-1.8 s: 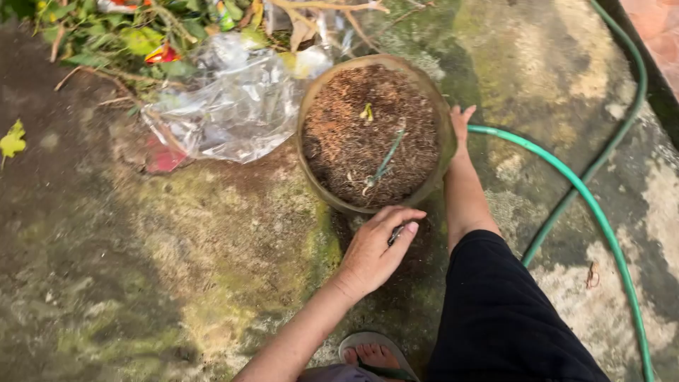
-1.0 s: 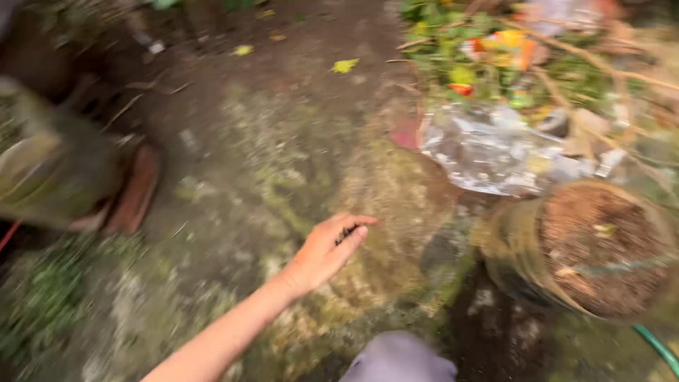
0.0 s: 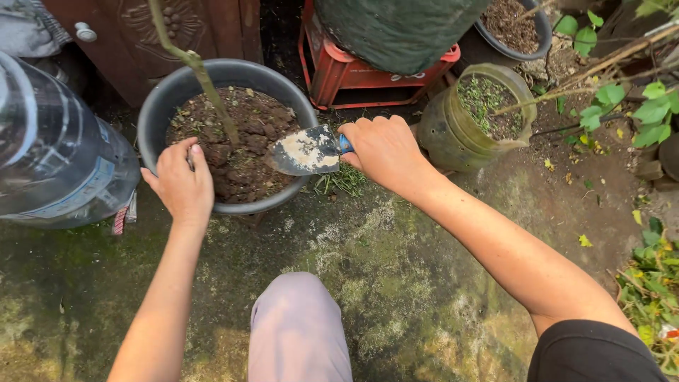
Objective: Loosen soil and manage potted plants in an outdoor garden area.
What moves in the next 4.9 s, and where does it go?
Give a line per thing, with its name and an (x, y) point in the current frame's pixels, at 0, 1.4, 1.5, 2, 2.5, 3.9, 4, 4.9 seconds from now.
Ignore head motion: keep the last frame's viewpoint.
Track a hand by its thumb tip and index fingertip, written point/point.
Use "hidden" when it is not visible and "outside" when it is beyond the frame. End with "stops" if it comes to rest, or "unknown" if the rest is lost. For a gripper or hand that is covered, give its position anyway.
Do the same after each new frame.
blue-handled garden trowel: (313, 150) (268, 157) (265, 158) (273, 157) (275, 158) (283, 169) (286, 168) (271, 170)
small pink-and-black scissors: (190, 159) (198, 179) (197, 178) (195, 181) stops
left hand: (197, 148)/(195, 144) (198, 168)/(186, 162) (196, 170)/(182, 162) (189, 171)/(177, 166) (183, 170)/(172, 164) stops
right hand: (341, 160)/(344, 131) (313, 146)/(308, 145) (309, 151)/(306, 148) (304, 156)/(311, 143) (309, 141)/(304, 136) (307, 170)/(315, 154) (308, 171)/(321, 152) (294, 174)/(302, 153)

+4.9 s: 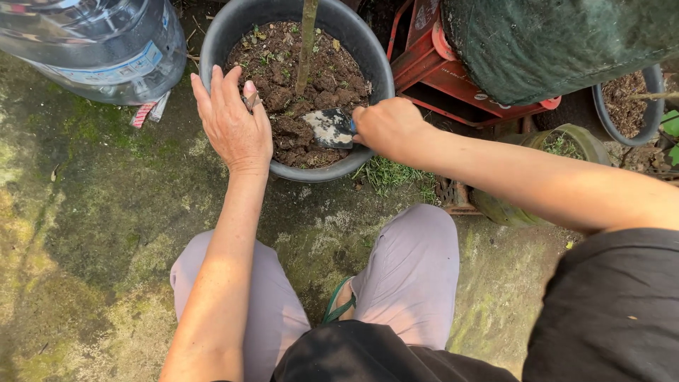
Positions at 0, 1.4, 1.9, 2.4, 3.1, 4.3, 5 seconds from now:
blue-handled garden trowel: (333, 128) (343, 68) (347, 49) (344, 60) (346, 45) (330, 34) (353, 52)
small pink-and-black scissors: (250, 101) (250, 109) (252, 109) (249, 108) (247, 108) (248, 108) (242, 112)
right hand: (355, 144)/(372, 126) (356, 93)/(382, 83) (377, 47)/(387, 35) (360, 82)/(384, 68) (371, 65)/(396, 46) (352, 44)/(367, 34) (390, 66)/(392, 59)

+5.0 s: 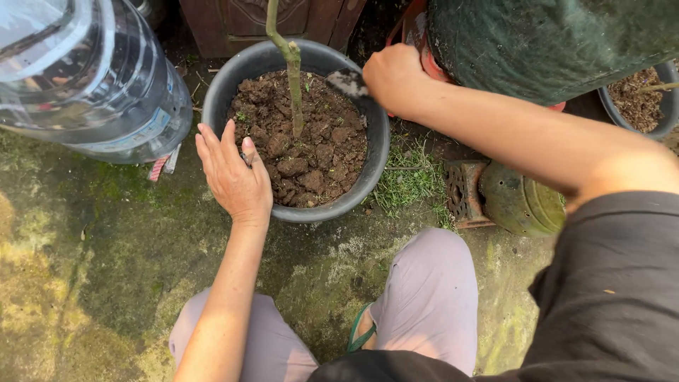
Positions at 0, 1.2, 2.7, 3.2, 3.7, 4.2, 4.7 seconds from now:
blue-handled garden trowel: (349, 83) (326, 81) (285, 143) (278, 140) (276, 136) (292, 159) (299, 151)
small pink-and-black scissors: (247, 158) (249, 154) (215, 170) (215, 171) (213, 172) (216, 175) (220, 168)
left hand: (246, 140)/(228, 124) (247, 137)/(228, 119) (222, 147)/(212, 124) (216, 145)/(196, 122) (214, 146)/(196, 122) (216, 149)/(197, 126) (221, 146)/(199, 121)
right hand: (387, 92)/(388, 85) (363, 86)/(365, 79) (333, 151)/(333, 152) (298, 157)/(319, 149) (298, 151)/(327, 142) (314, 177)/(332, 170) (317, 167)/(345, 157)

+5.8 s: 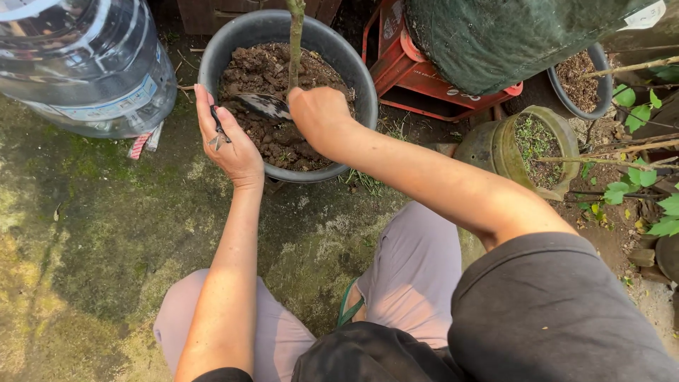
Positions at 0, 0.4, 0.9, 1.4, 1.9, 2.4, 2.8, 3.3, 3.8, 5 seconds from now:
blue-handled garden trowel: (269, 106) (281, 117) (286, 124) (314, 123) (268, 35) (292, 31) (296, 25) (320, 37) (323, 63) (348, 85)
right hand: (312, 116)/(308, 106) (331, 119)/(327, 107) (327, 131)/(324, 120) (359, 127)/(356, 119) (311, 10)/(308, 10) (332, 8)/(335, 5) (341, 12)/(344, 7) (362, 34)/(360, 26) (360, 72)/(359, 66) (376, 89)/(391, 71)

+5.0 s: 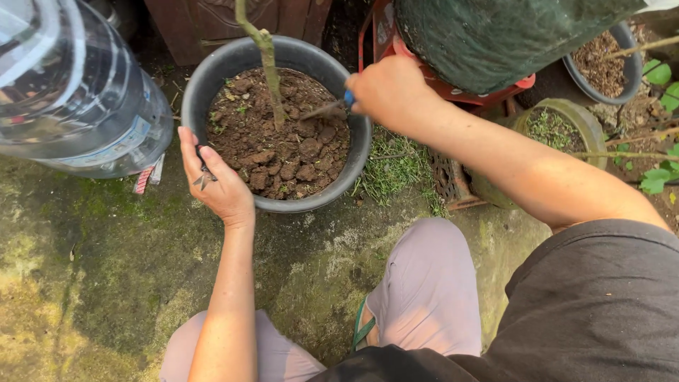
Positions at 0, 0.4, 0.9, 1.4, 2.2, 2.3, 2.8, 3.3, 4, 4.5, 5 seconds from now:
blue-handled garden trowel: (328, 109) (322, 91) (358, 118) (344, 117) (229, 111) (235, 115) (245, 139) (243, 152) (244, 150) (274, 173) (280, 169)
left hand: (204, 150)/(181, 129) (205, 146)/(184, 128) (206, 148)/(186, 129) (205, 150)/(182, 130) (190, 152)/(170, 133) stops
right hand: (357, 111)/(370, 91) (353, 89)/(366, 76) (387, 118)/(399, 101) (377, 117)/(383, 97) (269, 141)/(267, 138) (276, 142)/(275, 141) (273, 152)/(292, 147) (274, 168)/(288, 163) (291, 157)/(287, 149) (311, 170)/(320, 160) (317, 172)/(330, 166)

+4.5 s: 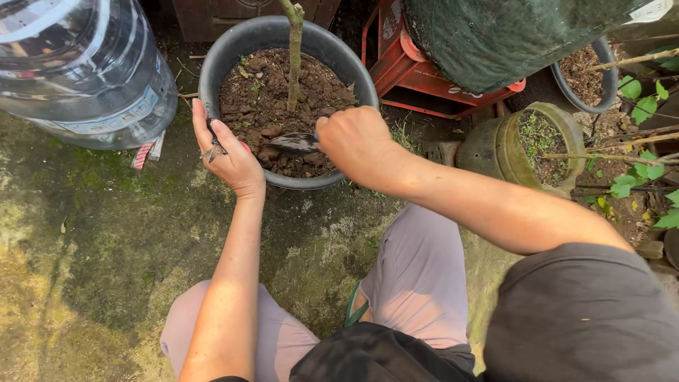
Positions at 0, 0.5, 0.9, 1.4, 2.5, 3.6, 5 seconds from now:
blue-handled garden trowel: (295, 143) (299, 141) (291, 153) (346, 140) (316, 37) (248, 103) (265, 104)
left hand: (214, 122)/(194, 101) (215, 120)/(195, 99) (213, 121)/(194, 100) (211, 120)/(193, 99) (211, 115)/(190, 95) (211, 122)/(209, 105) (214, 126)/(198, 108)
right hand: (331, 143)/(340, 134) (335, 147)/(348, 142) (314, 166)/(334, 152) (379, 128)/(381, 132) (348, 47)/(344, 16) (272, 119)/(286, 120) (276, 120)/(292, 122)

